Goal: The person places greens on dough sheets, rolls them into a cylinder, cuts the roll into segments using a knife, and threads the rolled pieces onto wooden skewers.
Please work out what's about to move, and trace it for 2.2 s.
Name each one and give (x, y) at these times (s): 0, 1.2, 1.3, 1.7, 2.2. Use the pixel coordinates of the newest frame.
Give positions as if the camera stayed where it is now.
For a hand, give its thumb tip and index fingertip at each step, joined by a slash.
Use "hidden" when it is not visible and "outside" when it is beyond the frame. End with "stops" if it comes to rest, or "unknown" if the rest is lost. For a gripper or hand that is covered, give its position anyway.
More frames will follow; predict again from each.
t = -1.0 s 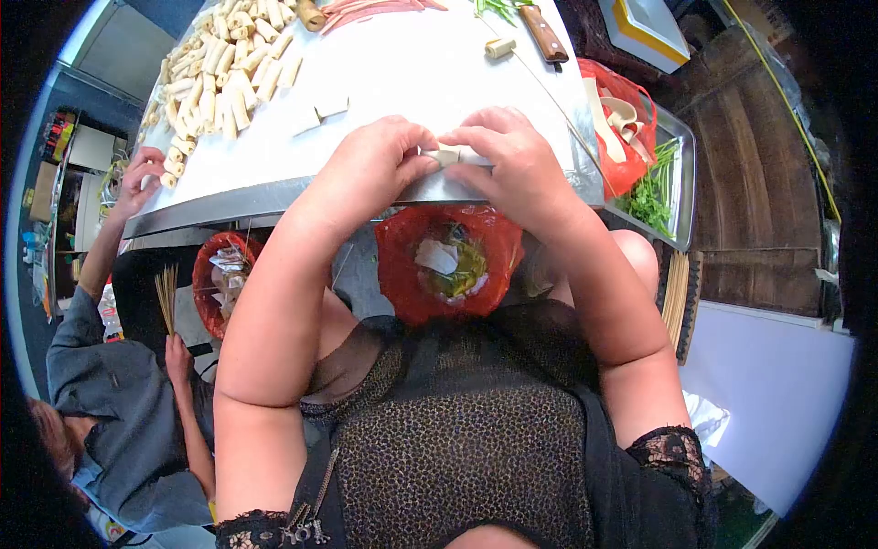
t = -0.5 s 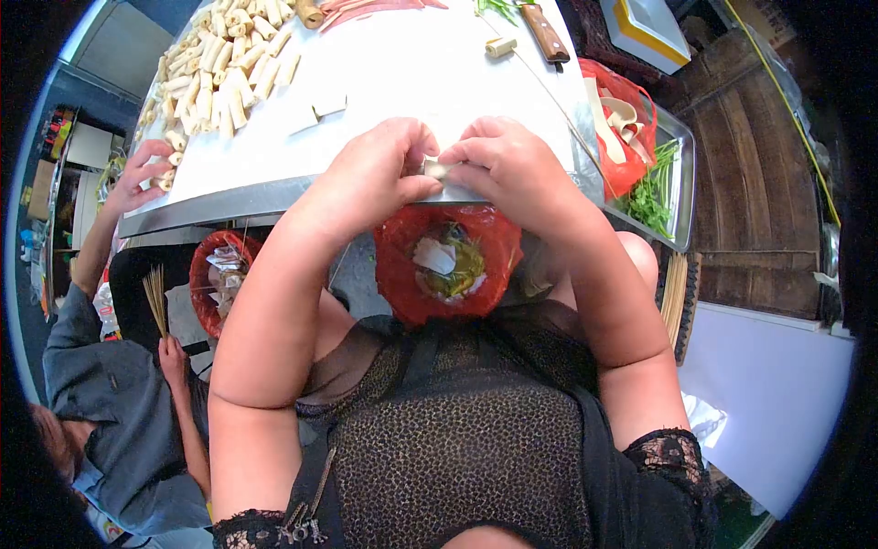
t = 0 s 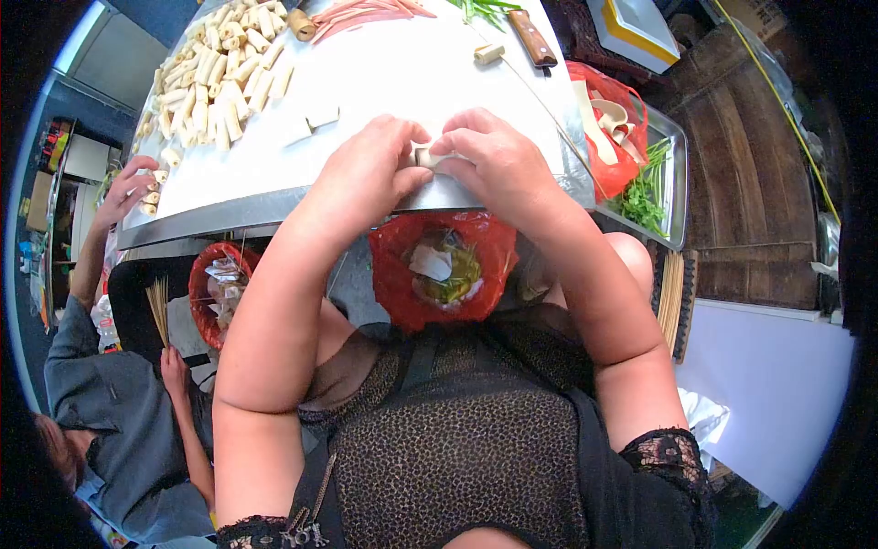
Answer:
pale tofu skin roll with greens: (427, 158) (428, 144) (427, 138) (412, 113) (399, 92)
left hand: (424, 165)/(418, 150) (432, 149)/(423, 126) (429, 145)/(422, 119) (399, 127)/(394, 83) (405, 112)/(411, 102)
right hand: (446, 165)/(444, 149) (449, 151)/(450, 139) (447, 139)/(447, 131) (436, 127)/(423, 110) (404, 105)/(398, 82)

